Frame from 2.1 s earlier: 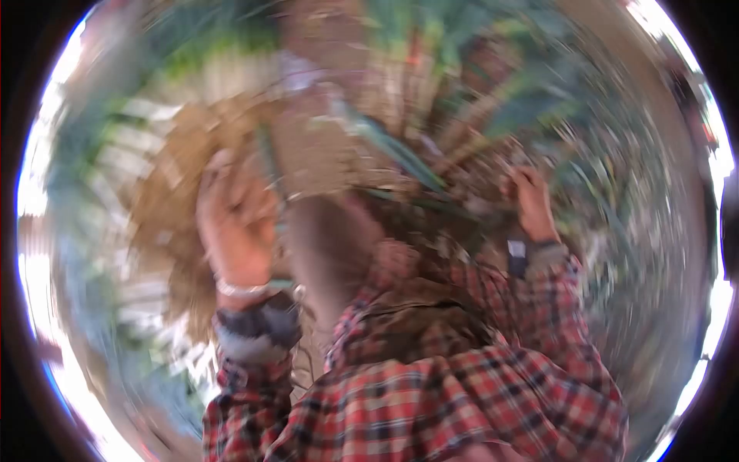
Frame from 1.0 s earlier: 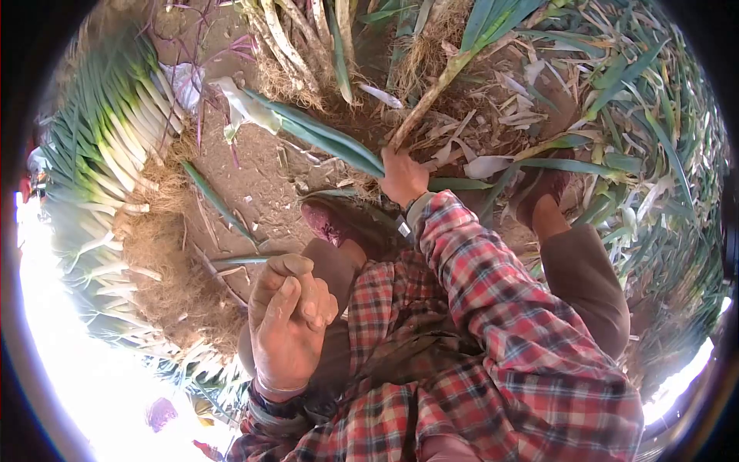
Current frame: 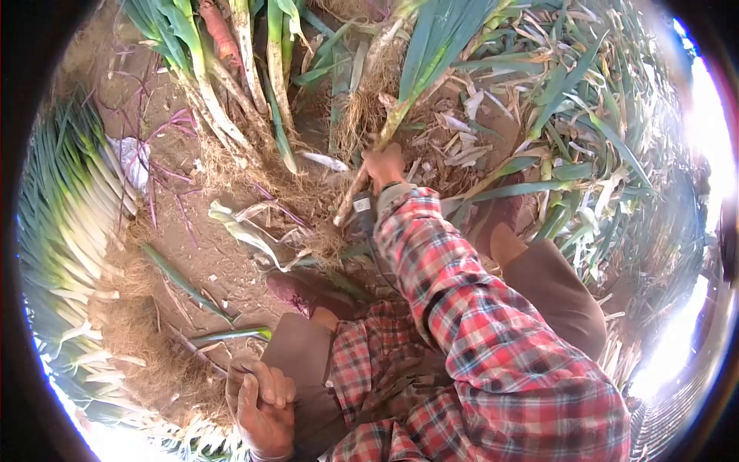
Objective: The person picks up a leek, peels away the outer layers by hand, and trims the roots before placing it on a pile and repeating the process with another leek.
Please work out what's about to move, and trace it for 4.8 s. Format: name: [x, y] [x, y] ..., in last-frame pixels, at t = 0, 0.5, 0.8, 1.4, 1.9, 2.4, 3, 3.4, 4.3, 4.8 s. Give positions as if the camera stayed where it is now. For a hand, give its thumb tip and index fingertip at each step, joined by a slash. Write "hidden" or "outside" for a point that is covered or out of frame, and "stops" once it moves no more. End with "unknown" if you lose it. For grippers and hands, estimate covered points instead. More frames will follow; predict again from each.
long slender leek: [395, 118] [618, 357] hidden hidden hidden hidden hidden hidden hidden hidden
left hand: [241, 371]/[251, 369] [261, 412]/[282, 376] unknown
right hand: [367, 154]/[389, 152] [512, 347]/[495, 327] outside unknown

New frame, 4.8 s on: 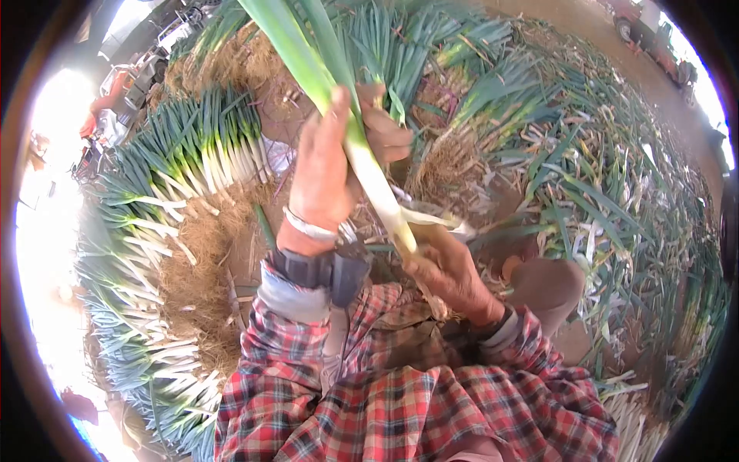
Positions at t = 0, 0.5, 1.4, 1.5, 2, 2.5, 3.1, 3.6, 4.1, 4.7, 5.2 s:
long slender leek: [358, 150] [314, 159] [241, 152] [249, 146] [269, 148] [292, 166] [290, 214] [296, 212] [297, 215] [275, 213] [295, 212]
left hand: [335, 88]/[377, 94] [271, 92]/[310, 91] [176, 134]/[213, 124] [180, 122]/[218, 111] [211, 120]/[230, 110] [243, 106]/[273, 64] [193, 178]/[234, 106] [219, 174]/[254, 108] [200, 180]/[249, 115] [170, 182]/[203, 118] [211, 175]/[240, 116]
right hand: [405, 265]/[403, 228] [442, 224]/[421, 220] [396, 218]/[398, 187] [380, 224]/[383, 197] [381, 253]/[389, 235] [384, 270]/[378, 252] [389, 278]/[393, 262] [390, 272]/[395, 260] [447, 212]/[434, 218] [389, 270]/[384, 246] [396, 256]/[395, 251]

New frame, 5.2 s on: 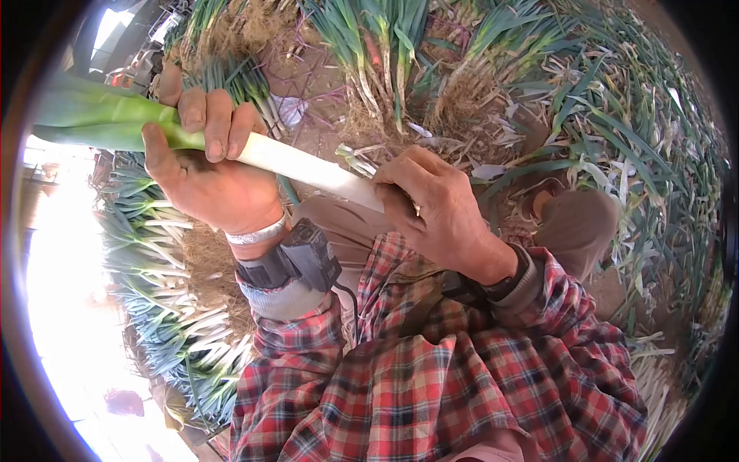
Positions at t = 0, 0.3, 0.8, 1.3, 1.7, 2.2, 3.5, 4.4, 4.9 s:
long slender leek: [252, 149] [223, 159] [216, 158] [211, 168] [209, 166] [220, 171] [256, 152] [235, 185] [218, 214]
left hand: [152, 130]/[177, 66] [127, 157]/[146, 103] [117, 170]/[122, 152] [127, 164]/[137, 151] [116, 153]/[130, 152] [107, 157]/[124, 153] [138, 115]/[155, 121] [116, 164]/[132, 165] [99, 225]/[120, 220]
right hand: [393, 190]/[390, 184] [478, 166]/[475, 169] [437, 194]/[443, 187] [514, 200]/[509, 194] [446, 172]/[446, 146] [443, 205]/[447, 190] [465, 225]/[467, 209] [460, 226]/[471, 197] [492, 226]/[482, 211]

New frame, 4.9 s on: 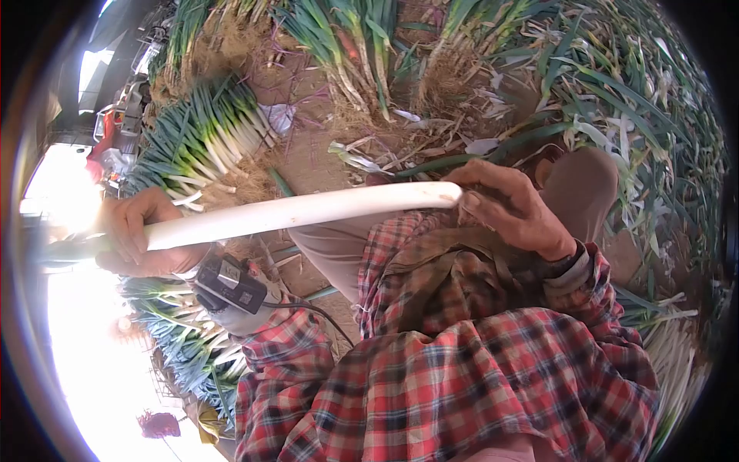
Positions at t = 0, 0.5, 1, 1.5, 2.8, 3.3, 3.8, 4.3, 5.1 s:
long slender leek: [182, 231] [184, 236] [193, 221] [195, 231] [169, 212] [166, 254] [168, 252] [94, 286] hidden
left hand: [98, 256]/[116, 249] [97, 275]/[107, 268] [95, 262]/[110, 255] [96, 264]/[102, 248] [142, 195]/[157, 200] [187, 200]/[194, 204] [135, 240]/[143, 218] [147, 276]/[143, 272] [309, 29]/[342, 21]
right hand: [463, 202]/[452, 188] [441, 196]/[432, 178] [438, 197]/[438, 180] [430, 210]/[430, 193] [487, 142]/[485, 145] [408, 169]/[389, 130] [439, 215]/[438, 192] [210, 202]/[205, 186] [424, 63]/[430, 68]

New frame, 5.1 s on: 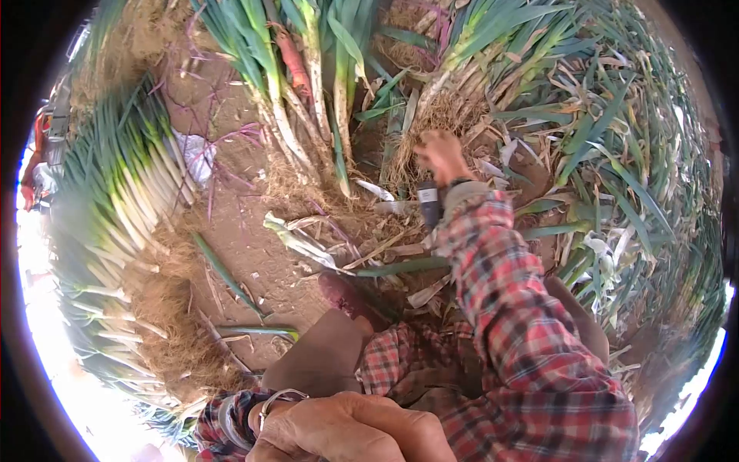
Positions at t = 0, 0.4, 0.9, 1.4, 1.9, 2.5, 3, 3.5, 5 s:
thick leek with broad fanned leaves: [442, 79] [455, 46] [450, 184] [370, 441] outside outside outside outside outside
left hand: outside [396, 137]/[395, 142] [448, 307]/[443, 288] [348, 455]/[354, 410] outside unknown
right hand: [421, 131]/[425, 133] [422, 151]/[414, 146] [444, 187]/[440, 176] outside/[381, 443] outside outside outside outside unknown

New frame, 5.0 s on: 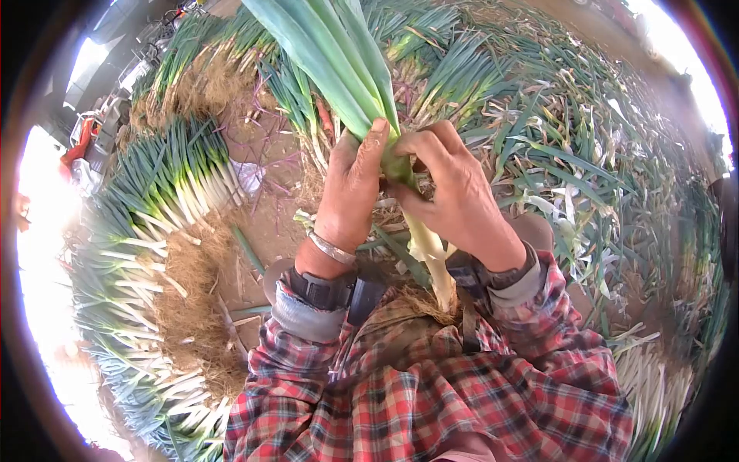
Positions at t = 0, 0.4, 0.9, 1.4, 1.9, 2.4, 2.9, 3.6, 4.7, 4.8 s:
thick leek with broad fanned leaves: [395, 162] [395, 163] [381, 159] [410, 161] [423, 168] [339, 163] [362, 177] [356, 174] [380, 198] [385, 203]
left hand: [378, 123]/[391, 122] [368, 134]/[385, 133] [354, 126]/[380, 126] [414, 142]/[411, 138] [405, 155]/[401, 126] [303, 141]/[326, 123] [372, 145]/[356, 135] [360, 154]/[355, 145] [372, 186]/[365, 164] [380, 191]/[369, 170]
right hand: [401, 184]/[413, 155] [415, 187]/[422, 165] [439, 288]/[442, 280] [422, 186]/[438, 177] [455, 179]/[442, 190] [510, 205]/[509, 188] [382, 223]/[394, 200] [428, 255]/[426, 249] [395, 242]/[402, 224] [398, 244]/[409, 225]

